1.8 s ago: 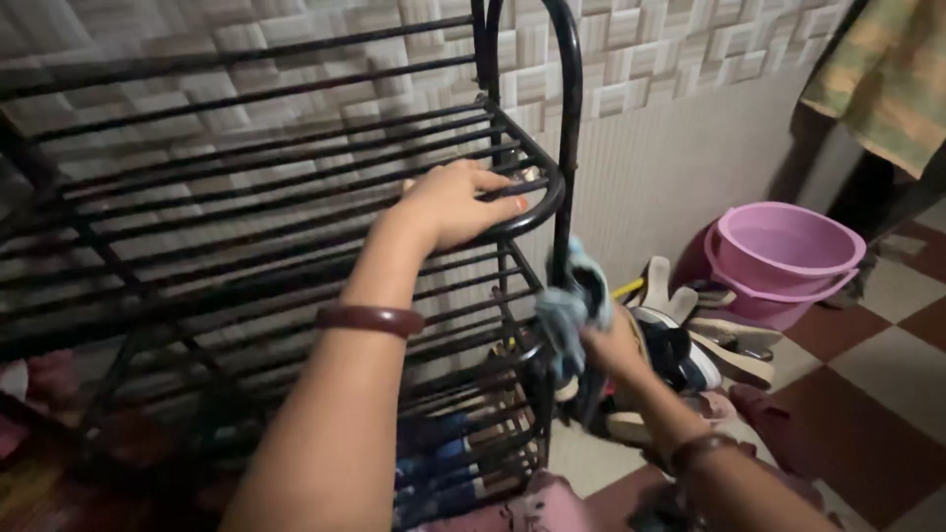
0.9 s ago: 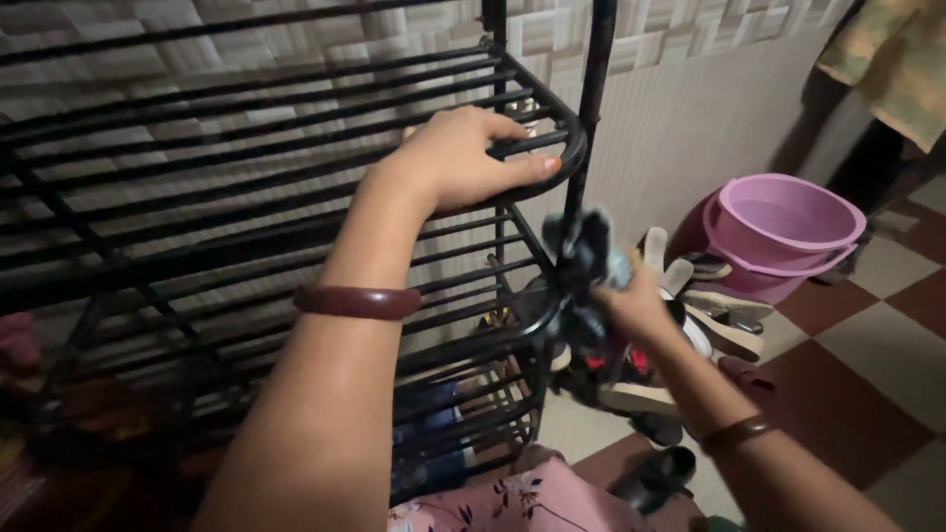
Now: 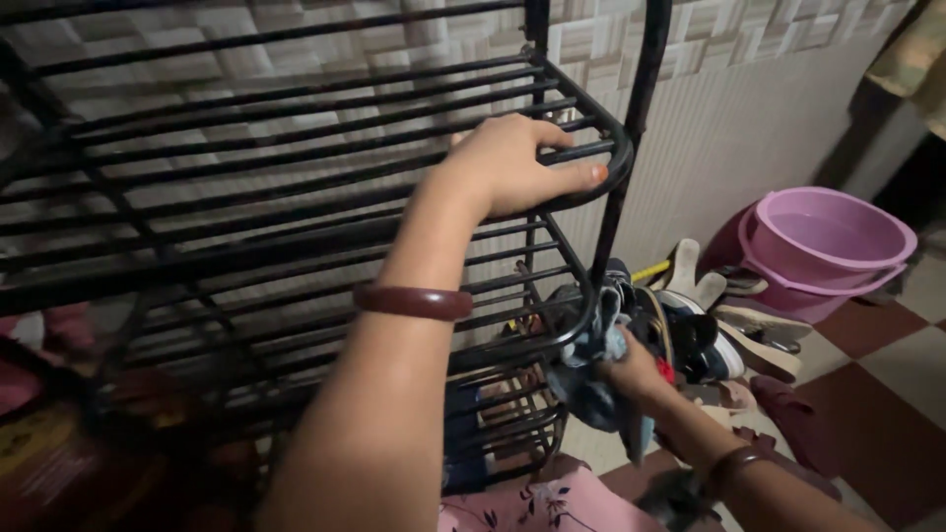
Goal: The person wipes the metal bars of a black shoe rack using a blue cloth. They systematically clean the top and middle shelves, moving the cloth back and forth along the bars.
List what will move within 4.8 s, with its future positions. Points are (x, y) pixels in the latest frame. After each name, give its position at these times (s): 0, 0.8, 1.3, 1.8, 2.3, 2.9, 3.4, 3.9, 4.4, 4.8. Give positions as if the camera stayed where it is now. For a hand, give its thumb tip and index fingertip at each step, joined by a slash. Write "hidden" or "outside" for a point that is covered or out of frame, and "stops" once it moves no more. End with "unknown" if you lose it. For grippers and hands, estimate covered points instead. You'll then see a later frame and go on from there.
blue cloth: (594, 362) (519, 265) (373, 303) (414, 300) (503, 276) (499, 267) (478, 271) (518, 258) (475, 274) (392, 295)
left hand: (604, 183)/(567, 142) (327, 346)/(312, 307) (331, 359)/(310, 314) (332, 349)/(313, 309) stops
right hand: (598, 360)/(611, 322) (524, 320)/(516, 261) (371, 341)/(359, 303) (406, 325)/(397, 298) (498, 296)/(504, 260) (471, 299)/(507, 275) (458, 307)/(485, 272) (505, 308)/(529, 268) (470, 302)/(469, 261) (399, 323)/(396, 295)

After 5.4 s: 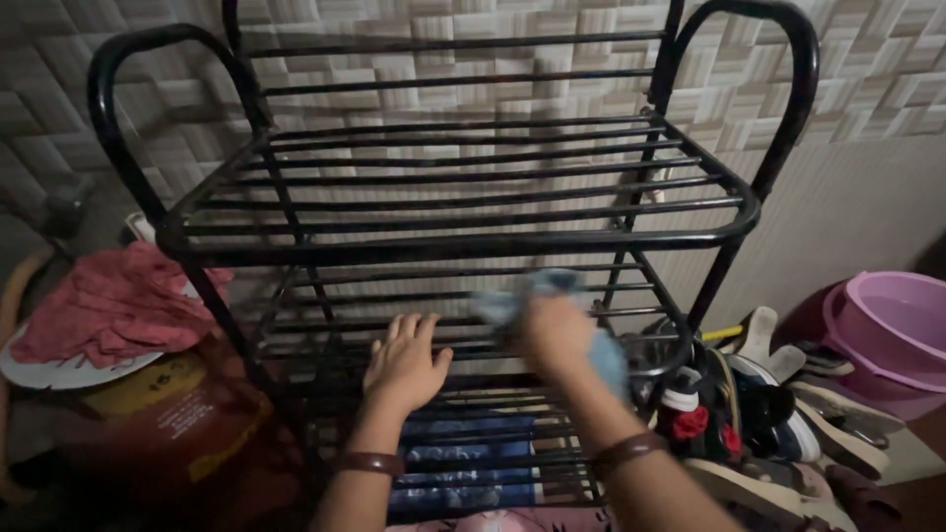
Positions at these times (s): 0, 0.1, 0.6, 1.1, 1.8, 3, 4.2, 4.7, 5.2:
blue cloth: (541, 307) (483, 310) (602, 301) (645, 201) (641, 200) (475, 226) (763, 87) (781, 179) (789, 161)
black metal shoe rack: (458, 269) (457, 268) (465, 270) (466, 277) (452, 273) (465, 266) (441, 260) stops
left hand: (447, 352)/(430, 315) (442, 357)/(424, 320) (442, 347)/(442, 317) (417, 202)/(408, 201) (407, 211)/(400, 224) (409, 214)/(402, 219) (636, 221)/(616, 220) stops
right hand: (529, 316)/(539, 319) (491, 333)/(488, 320) (630, 345)/(605, 286) (673, 188)/(663, 131) (668, 198)/(666, 150) (494, 261)/(477, 179) (793, 123)/(791, 53) (777, 229)/(786, 201) (779, 203)/(801, 166)

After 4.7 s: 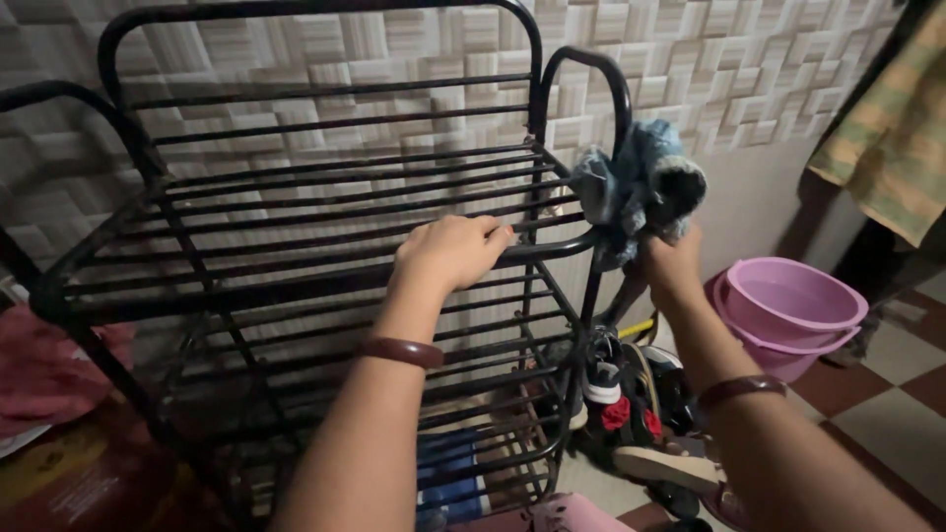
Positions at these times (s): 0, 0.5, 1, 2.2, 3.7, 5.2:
blue cloth: (639, 186) (641, 171) (642, 138) (628, 191) (598, 280) (603, 340)
right hand: (642, 229)/(646, 205) (639, 207)/(651, 175) (653, 147)/(659, 104) (632, 186)/(656, 149) (622, 272)/(624, 255) (606, 354)/(613, 328)

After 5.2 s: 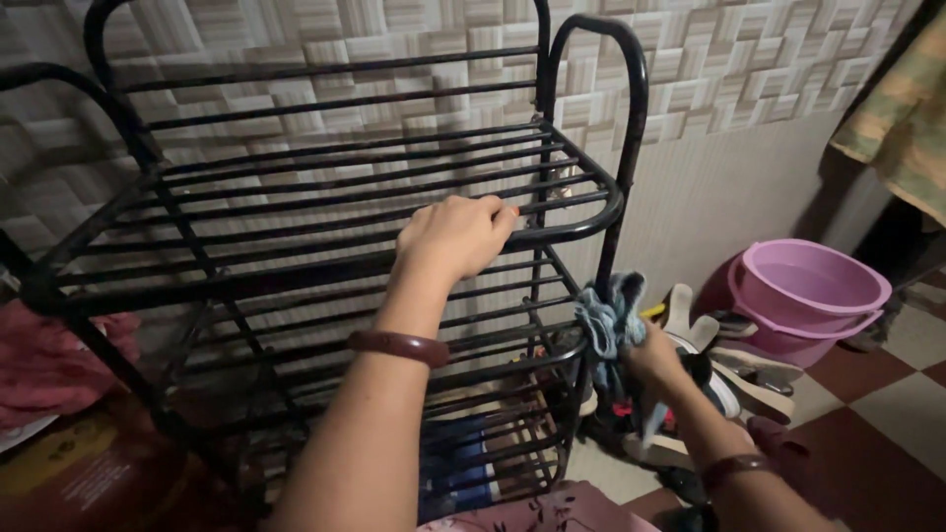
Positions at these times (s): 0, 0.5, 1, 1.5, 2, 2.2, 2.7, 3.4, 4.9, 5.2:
blue cloth: (613, 328) (605, 308) (636, 197) (707, 175) (433, 200) (515, 200) (437, 203) (441, 206) (479, 171) (617, 125)
left hand: (512, 207)/(502, 214) (510, 206)/(502, 214) (515, 209)/(501, 217) (491, 203)/(480, 207) (382, 223)/(380, 226) (393, 213)/(385, 232) (382, 223)/(367, 226) (389, 212)/(378, 226) (404, 223)/(395, 224) (404, 212)/(395, 228)
right hand: (616, 343)/(623, 316) (625, 326)/(632, 304) (657, 193)/(664, 163) (709, 192)/(752, 140) (461, 231)/(443, 179) (522, 212)/(518, 171) (456, 230)/(434, 185) (437, 217)/(442, 182) (504, 176)/(496, 110) (619, 101)/(616, 46)

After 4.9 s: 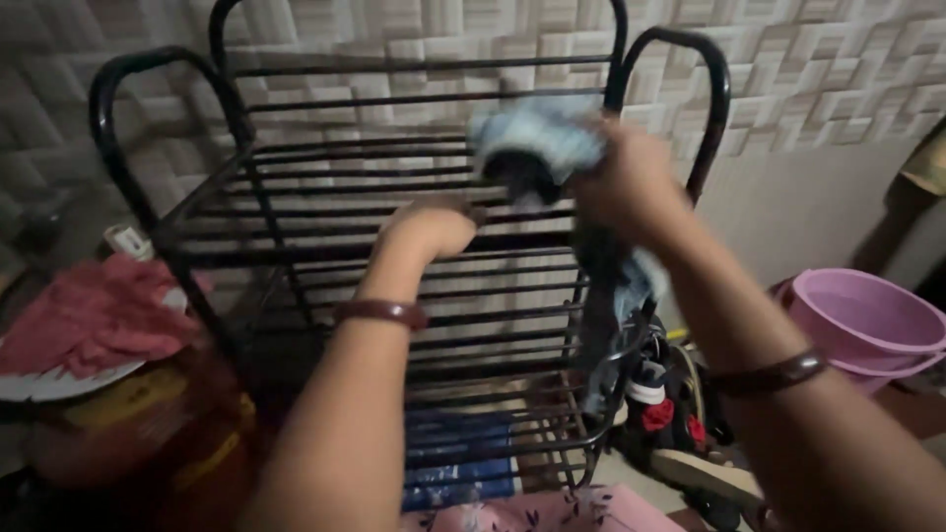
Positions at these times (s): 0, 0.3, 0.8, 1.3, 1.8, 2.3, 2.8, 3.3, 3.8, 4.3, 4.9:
blue cloth: (554, 174) (688, 139) (666, 145) (395, 232) (508, 246) (615, 237) (614, 237) (496, 241) (510, 245) (629, 226) (607, 214)
black metal shoe rack: (426, 263) (424, 260) (425, 264) (407, 272) (422, 276) (435, 270) (436, 271) (432, 272) (428, 271) (430, 268) (423, 266)
left hand: (478, 219)/(467, 220) (482, 207)/(469, 223) (385, 201)/(372, 217) (239, 219)/(240, 233) (241, 224)/(240, 234) (345, 214)/(333, 235) (346, 211)/(335, 225) (397, 217)/(386, 230) (397, 207)/(385, 221) stops
right hand: (578, 180)/(576, 119) (691, 116)/(693, 64) (647, 114)/(666, 36) (357, 203)/(364, 158) (473, 208)/(473, 167) (595, 175)/(592, 147) (607, 187)/(600, 147) (495, 207)/(472, 173) (497, 196)/(500, 184) (623, 183)/(628, 158) (606, 189)/(593, 138)

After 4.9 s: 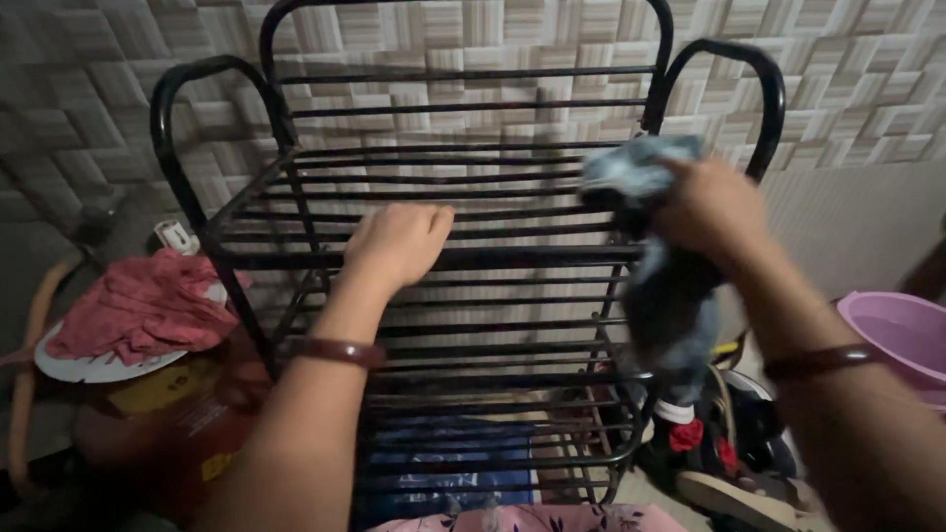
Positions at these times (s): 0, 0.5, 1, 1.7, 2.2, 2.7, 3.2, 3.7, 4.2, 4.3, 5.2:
blue cloth: (658, 236) (573, 203) (644, 198) (601, 210) (528, 175) (695, 182) (613, 229) (550, 227) (592, 211) (593, 208) (600, 305)
black metal shoe rack: (467, 278) (485, 266) (484, 257) (480, 265) stops
left hand: (444, 218)/(436, 232) (482, 237)/(465, 224) (481, 212)/(459, 201) (479, 211)/(459, 209) (457, 217)/(455, 206) (479, 207)/(459, 204) (476, 208)/(459, 204) (458, 210)/(454, 186) (434, 359)/(425, 324) (436, 370)/(426, 331) (437, 349)/(421, 313)
right hand: (659, 211)/(647, 159) (585, 226)/(581, 156) (653, 196)/(664, 150) (613, 212)/(604, 174) (529, 203)/(511, 172) (675, 207)/(679, 172) (624, 210)/(606, 185) (519, 208)/(506, 181) (592, 213)/(575, 190) (609, 213)/(579, 188) (579, 329)/(603, 294)

